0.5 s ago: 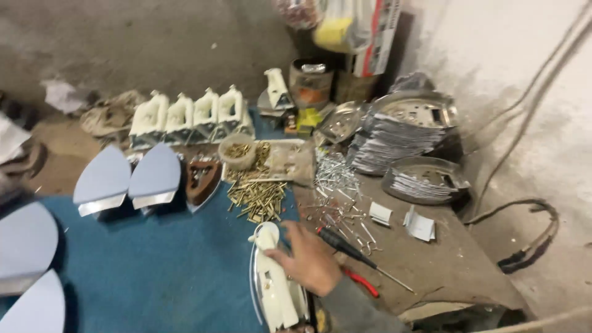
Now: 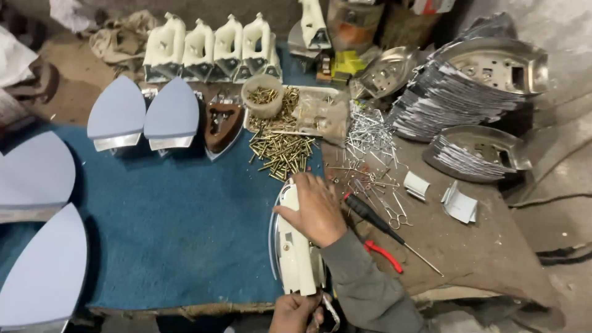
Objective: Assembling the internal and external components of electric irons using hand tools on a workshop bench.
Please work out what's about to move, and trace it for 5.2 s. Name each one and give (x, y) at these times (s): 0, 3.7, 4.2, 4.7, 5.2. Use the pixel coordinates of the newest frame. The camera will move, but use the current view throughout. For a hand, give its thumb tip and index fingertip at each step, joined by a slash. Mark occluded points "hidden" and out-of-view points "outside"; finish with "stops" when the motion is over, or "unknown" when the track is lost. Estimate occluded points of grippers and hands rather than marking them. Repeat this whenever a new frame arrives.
assembled cream iron: (296, 242) hidden (291, 257) (290, 250) (293, 249)
right hand: (273, 207)/(288, 182) (297, 167)/(303, 170) (282, 212)/(273, 205) (484, 230)/(483, 203) (427, 214)/(436, 185)

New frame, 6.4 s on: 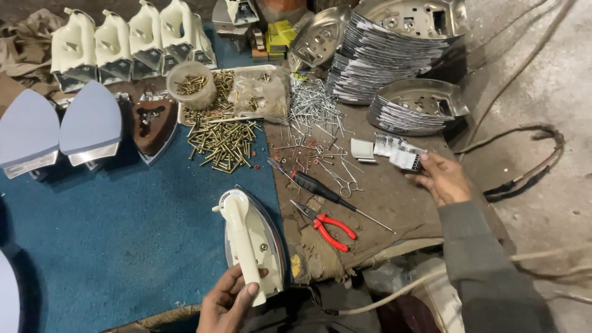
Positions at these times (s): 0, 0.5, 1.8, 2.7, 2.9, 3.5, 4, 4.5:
assembled cream iron: (252, 245) (254, 243) (226, 226) (250, 248) (253, 245) (253, 244) (247, 239) outside
printed rating label: (407, 158) (396, 146) (278, 200) (250, 249) (249, 249) (245, 249) hidden hidden
left hand: (256, 282)/(254, 262) (259, 281)/(254, 259) (268, 213)/(263, 191) (262, 296)/(220, 253) (263, 297)/(226, 251) (261, 293)/(233, 249) (244, 229)/(249, 222) outside
right hand: (421, 159)/(422, 152) (415, 149)/(414, 140) (293, 230)/(297, 204) (274, 237)/(276, 230) (273, 237)/(278, 229) (270, 237)/(286, 235) (277, 226)/(286, 217) (175, 300)/(167, 287)

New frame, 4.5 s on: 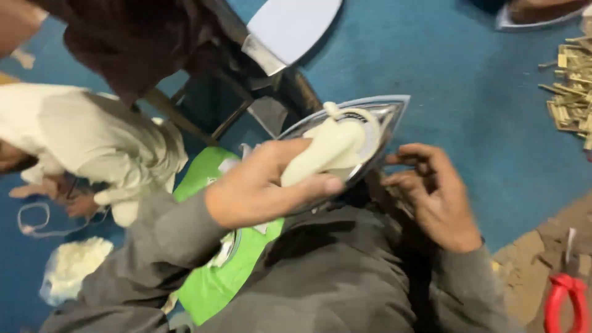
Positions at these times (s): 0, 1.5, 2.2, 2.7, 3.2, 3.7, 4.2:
iron soleplate base: (294, 28) (314, 10) (470, 173) (458, 217) (486, 252) (506, 255) (506, 255)
left hand: (338, 192)/(332, 186) (332, 55)/outside (448, 186)/(468, 189) (423, 235)/(471, 173) (447, 259)/(497, 223) (482, 295)/(508, 256) (484, 262)/(486, 261)
right hand: (410, 175)/(408, 155) (459, 234)/(469, 229) outside/(505, 325) outside outside (492, 323)/(497, 319) (462, 315)/(473, 304)

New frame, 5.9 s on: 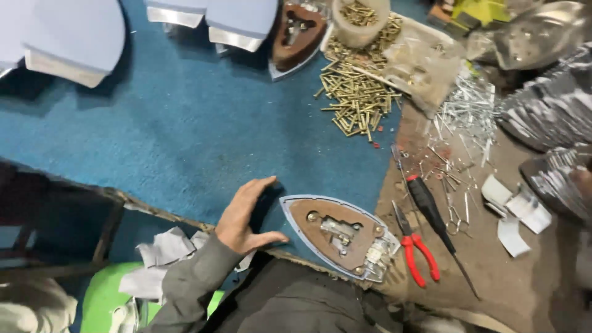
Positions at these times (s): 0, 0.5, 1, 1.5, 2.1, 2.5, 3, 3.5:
iron soleplate base: (339, 236) (339, 236) (339, 236) (339, 236) (339, 236) (330, 259) (327, 258) (316, 259)
chrome iron cover: (508, 216) (415, 257) (307, 305) (247, 270) (350, 222) (346, 223) (338, 224) (324, 242)
left hand: (289, 240)/(272, 178) (288, 226)/(278, 176) outside/(310, 280) outside/(248, 314) (301, 260)/(295, 210) (304, 247)/(305, 198) (295, 237)/(303, 195) (288, 263)/(296, 218)
right hand: (544, 152)/(549, 132) outside outside/(338, 285) outside/(302, 291) (379, 293)/(413, 238) (356, 294)/(391, 225) (347, 289)/(384, 230) (307, 295)/(370, 263)

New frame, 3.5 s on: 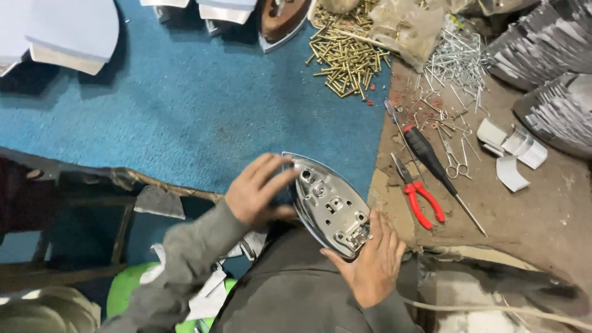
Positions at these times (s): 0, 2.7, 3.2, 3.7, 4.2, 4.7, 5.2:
iron soleplate base: (324, 211) hidden (319, 235) (346, 226) (351, 215) (362, 211) (356, 208)
chrome iron cover: (331, 207) hidden (346, 223) (361, 216) (366, 208) (377, 205) (367, 199)
cream plastic handle housing: hidden (244, 91) (432, 131) (401, 150) (389, 163) (385, 163) (378, 164)
right hand: (320, 249)/(376, 210) (272, 80)/(257, 55) (471, 138)/(471, 102) (451, 145)/(424, 144) (456, 147)/(412, 144) (452, 149)/(411, 141) (445, 150)/(409, 142)

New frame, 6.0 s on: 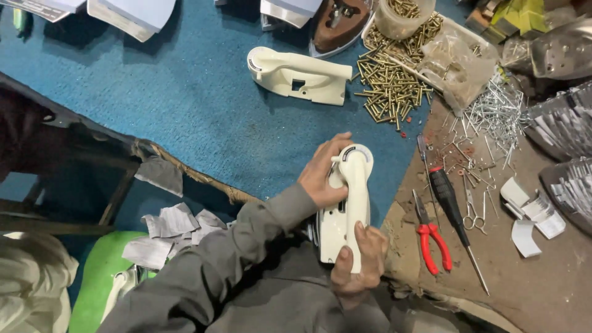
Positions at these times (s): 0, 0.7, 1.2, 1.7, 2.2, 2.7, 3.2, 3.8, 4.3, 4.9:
iron soleplate base: (321, 222) (363, 215) (372, 213) (364, 202) (364, 212) (373, 207) (382, 204) (383, 203) (384, 200) (375, 203)
chrome iron cover: (346, 223) (358, 209) (369, 207) (361, 197) (360, 206) (369, 200) (377, 198) (378, 198) (380, 195) (372, 196)
cream plastic handle housing: (346, 205) (343, 204) (347, 206) (345, 205) (342, 205) (347, 201) (355, 198) (357, 198) (358, 196) (352, 200)
left hand: (355, 181)/(357, 151) (346, 154)/(330, 147) (361, 180)/(357, 138) (360, 180)/(353, 133) (360, 179)/(354, 132) (362, 175)/(350, 120) (367, 175)/(366, 121) (369, 177)/(367, 138) (367, 176)/(367, 134) (365, 176)/(360, 132)
right hand: (347, 248)/(359, 226) (367, 128)/(374, 150) (365, 270)/(400, 197) (378, 232)/(390, 186) (384, 121)/(388, 117) (506, 169)/(498, 162) (456, 176)/(459, 172) (468, 165)/(468, 162) (486, 162)/(485, 157) (464, 174)/(469, 167)

